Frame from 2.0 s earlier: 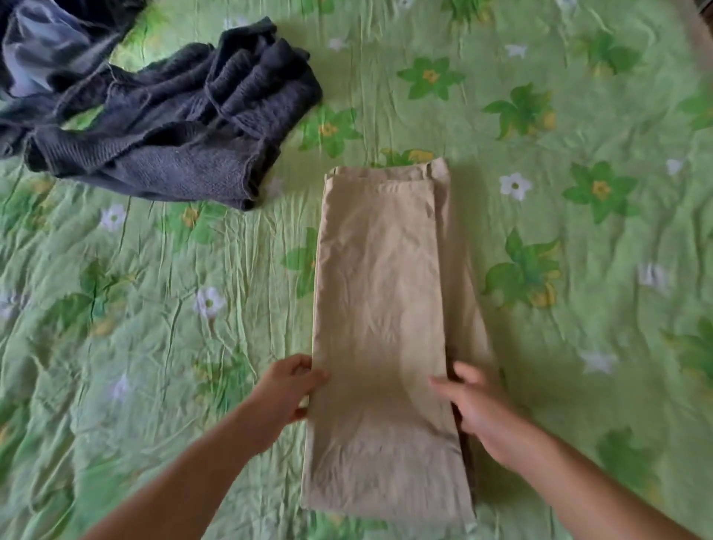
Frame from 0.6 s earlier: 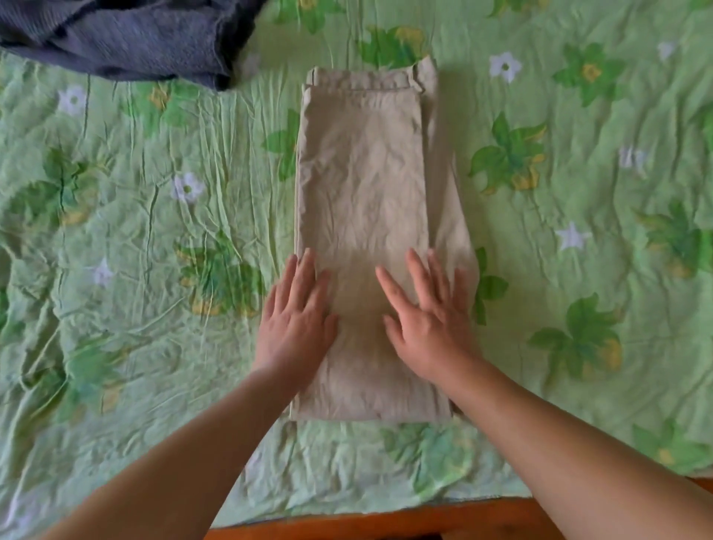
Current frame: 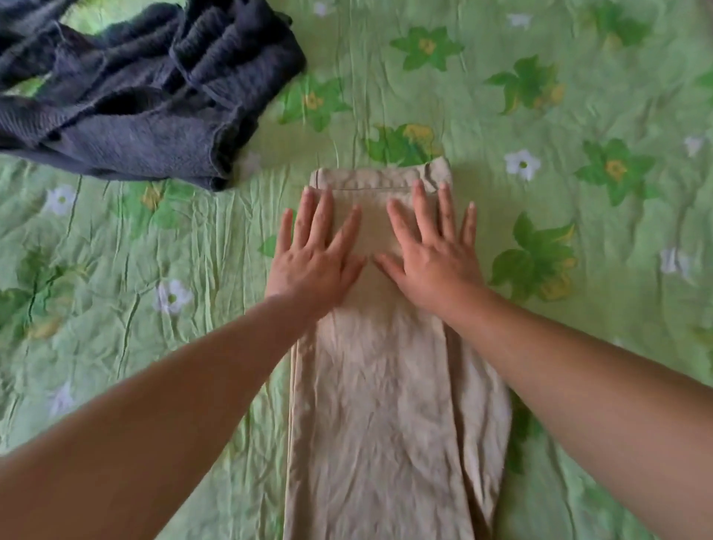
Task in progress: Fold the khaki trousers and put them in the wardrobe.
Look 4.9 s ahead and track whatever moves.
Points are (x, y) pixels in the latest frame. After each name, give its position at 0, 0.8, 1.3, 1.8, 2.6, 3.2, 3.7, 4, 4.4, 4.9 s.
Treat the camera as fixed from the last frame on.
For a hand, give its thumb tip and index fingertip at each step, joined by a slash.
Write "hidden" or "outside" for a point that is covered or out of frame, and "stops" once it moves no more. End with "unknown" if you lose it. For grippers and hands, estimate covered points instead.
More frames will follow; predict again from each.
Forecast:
khaki trousers: (384, 356) (388, 362) (391, 371) (390, 369) (387, 361) (391, 358) (392, 375) (390, 370) (402, 313) (392, 286)
left hand: (359, 255)/(349, 208) (397, 475)/(396, 407) (398, 467)/(395, 402) (398, 467)/(396, 401) (403, 465)/(397, 400) (338, 508)/(330, 447) (277, 514)/(308, 480) (282, 510)/(297, 474) (305, 328)/(297, 354) (316, 330)/(307, 315)
right hand: (378, 256)/(394, 203) (428, 476)/(446, 415) (490, 426)/(498, 438) (493, 385)/(497, 376) (450, 409)/(470, 347) (429, 526)/(429, 454) outside/(428, 504) (510, 516)/(473, 488) (508, 322)/(480, 326) (463, 323)/(443, 298)

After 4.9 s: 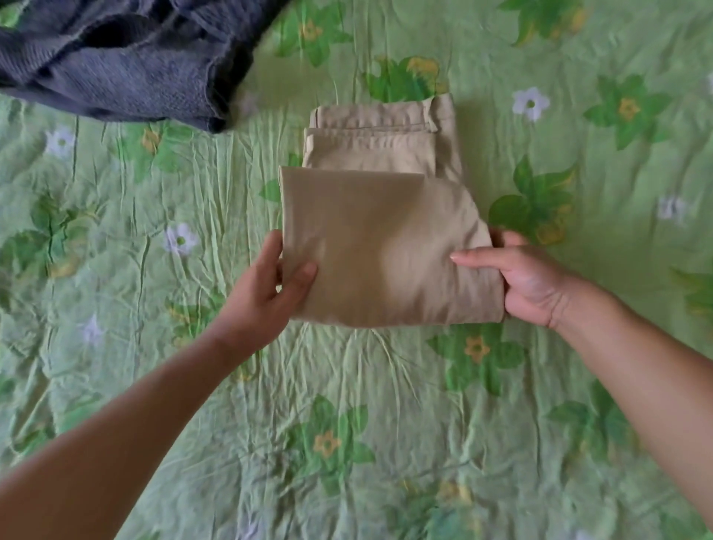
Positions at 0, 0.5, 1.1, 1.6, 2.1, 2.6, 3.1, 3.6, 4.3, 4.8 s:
khaki trousers: (388, 228) (381, 256) (384, 371) (384, 333) (375, 323) (381, 327) (390, 364) (394, 189) (377, 275) (374, 276)
left hand: (316, 267)/(308, 255) (306, 283)/(312, 270) (307, 406)/(318, 393) (307, 309)/(288, 282) (347, 368)/(333, 320) (354, 275)/(341, 229) (330, 313)/(332, 292) (308, 297)/(323, 258) (361, 281)/(351, 234) (358, 248)/(346, 201)
right hand: (453, 264)/(437, 241) (440, 297)/(419, 304) (444, 410)/(435, 401) (445, 299)/(469, 268) (387, 360)/(404, 302) (372, 268)/(387, 220) (443, 302)/(447, 296) (496, 290)/(474, 262) (371, 280)/(387, 227) (380, 249)/(397, 202)

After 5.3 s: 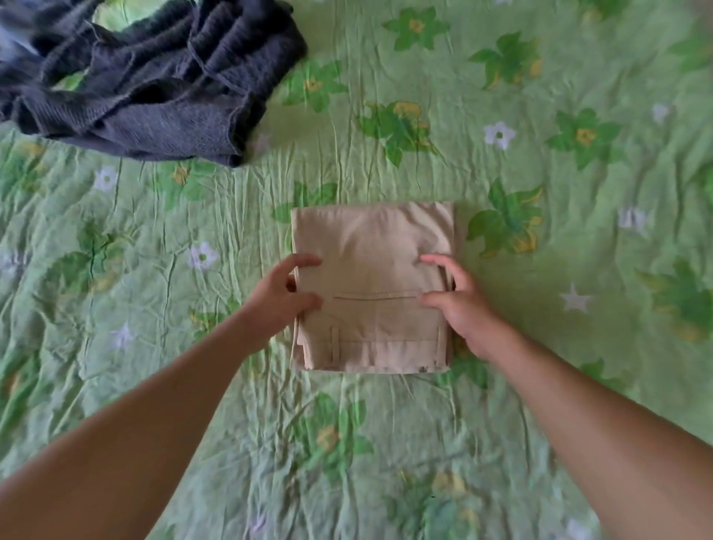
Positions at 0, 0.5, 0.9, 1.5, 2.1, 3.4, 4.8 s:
khaki trousers: (373, 287) (424, 301) hidden hidden hidden hidden hidden
left hand: (317, 306)/(320, 264) (300, 322)/(303, 198) unknown
right hand: (413, 302)/(415, 261) (584, 324)/(558, 180) unknown

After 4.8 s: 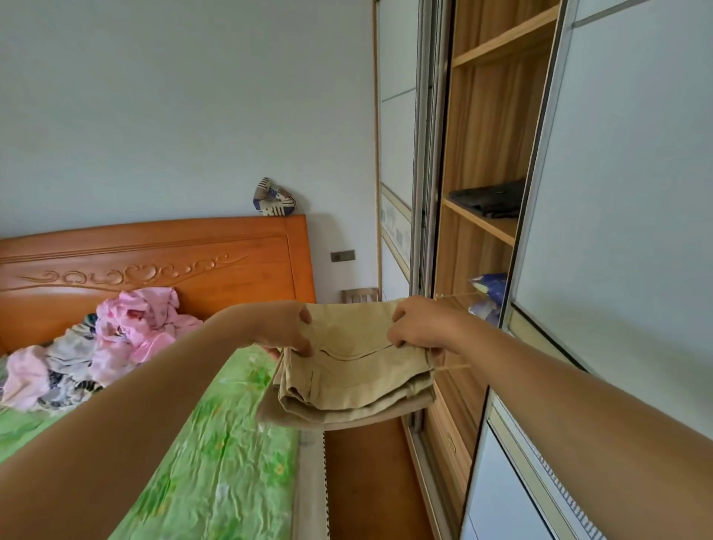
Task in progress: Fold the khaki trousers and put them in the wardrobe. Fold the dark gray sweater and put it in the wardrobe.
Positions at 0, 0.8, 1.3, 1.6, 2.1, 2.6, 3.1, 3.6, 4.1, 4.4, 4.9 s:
khaki trousers: (351, 362) (394, 206) (439, 175) (450, 157) (454, 164) (470, 171) (472, 172) (464, 168) (430, 158) (430, 158) hidden
left hand: (311, 349)/(311, 320) (375, 201)/(381, 188) (447, 183)/(458, 171) (486, 171)/(501, 162) (485, 184)/(495, 184) (518, 191)/(528, 186) (519, 190)/(527, 185) (506, 189)/(513, 186) (504, 188)/(512, 191) (502, 206)/(530, 201) (441, 305)/(469, 319)
right hand: (394, 341)/(392, 335) (427, 200)/(428, 195) (492, 185)/(497, 182) (523, 178)/(525, 179) (514, 195)/(524, 200) (513, 192)/(548, 195) (513, 190)/(545, 194) (489, 189)/(532, 195) (500, 193)/(516, 203) (490, 210)/(508, 218) (371, 318)/(357, 338)

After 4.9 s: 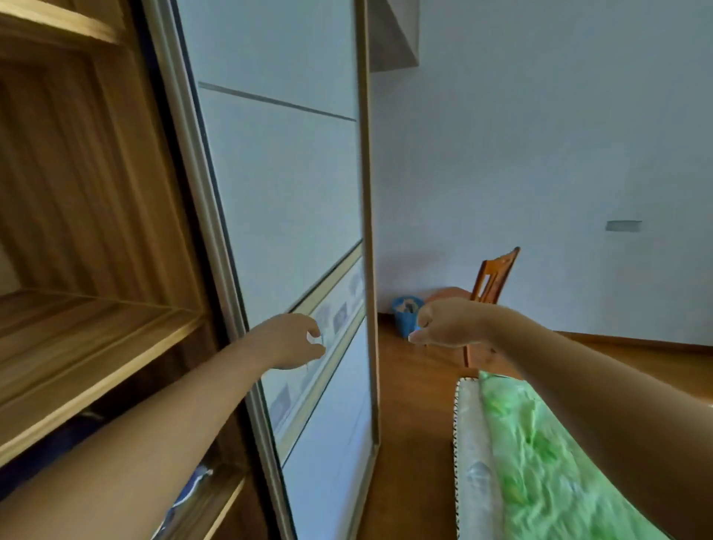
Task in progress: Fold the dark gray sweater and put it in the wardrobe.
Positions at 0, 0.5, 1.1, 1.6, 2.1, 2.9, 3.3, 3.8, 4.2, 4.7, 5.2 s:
left hand: (325, 346)/(320, 330) (404, 312)/(400, 304) (428, 275)/(427, 272) (460, 259)/(460, 258) (474, 250)/(474, 249) (521, 242)/(526, 243) (600, 245)/(605, 246) (707, 253)/outside outside outside outside
right hand: (408, 336)/(426, 338) (465, 315)/(475, 316) (473, 274)/(478, 275) (492, 259)/(500, 260) (500, 247)/(508, 248) (540, 248)/(549, 252) (624, 253)/(635, 258) outside outside outside outside

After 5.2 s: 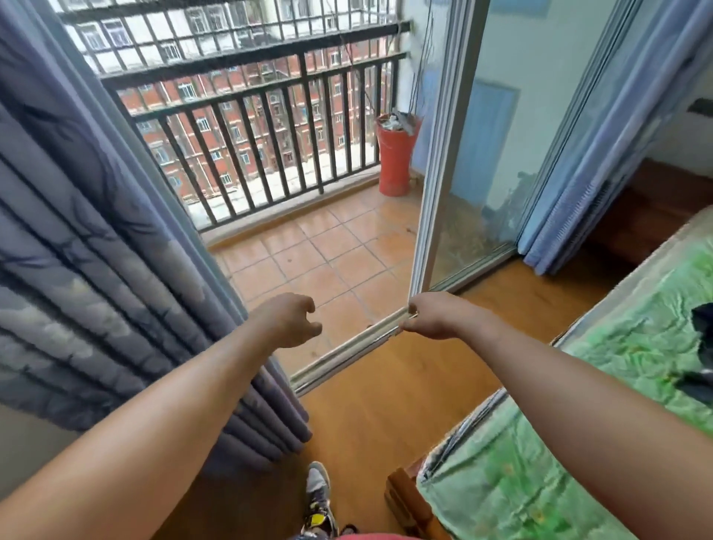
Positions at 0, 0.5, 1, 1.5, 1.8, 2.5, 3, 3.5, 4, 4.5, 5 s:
dark gray sweater: (697, 386) (697, 386) (697, 386) (697, 386) (697, 386) (697, 386) outside outside outside outside outside
left hand: (322, 324)/(312, 305) (362, 249)/(360, 240) (514, 216)/(516, 213) (681, 256)/(692, 259) outside outside outside outside outside outside outside
right hand: (397, 323)/(412, 314) (423, 262)/(439, 268) (566, 247)/(578, 256) outside outside outside outside outside outside outside outside

